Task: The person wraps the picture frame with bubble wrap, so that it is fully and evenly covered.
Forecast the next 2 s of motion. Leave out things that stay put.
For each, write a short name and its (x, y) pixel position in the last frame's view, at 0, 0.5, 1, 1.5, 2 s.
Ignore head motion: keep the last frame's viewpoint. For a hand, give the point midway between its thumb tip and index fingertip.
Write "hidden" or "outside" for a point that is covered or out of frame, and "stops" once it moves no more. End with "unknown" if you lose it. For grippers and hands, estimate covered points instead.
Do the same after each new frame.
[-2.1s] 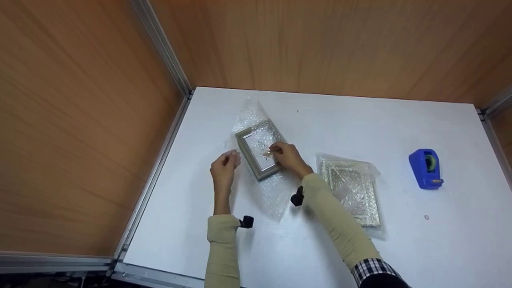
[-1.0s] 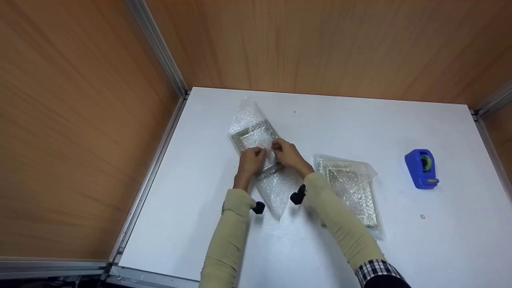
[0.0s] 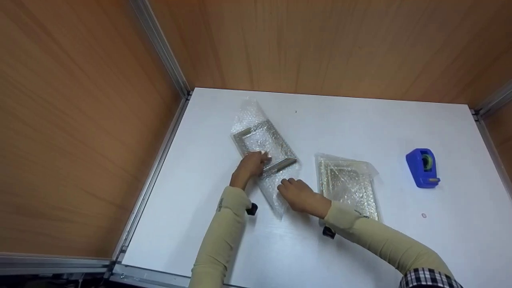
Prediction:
left hand: (264, 161) (264, 161) (264, 161) (260, 150) (253, 137)
right hand: (282, 193) (282, 193) (276, 186) (265, 158) (260, 154)

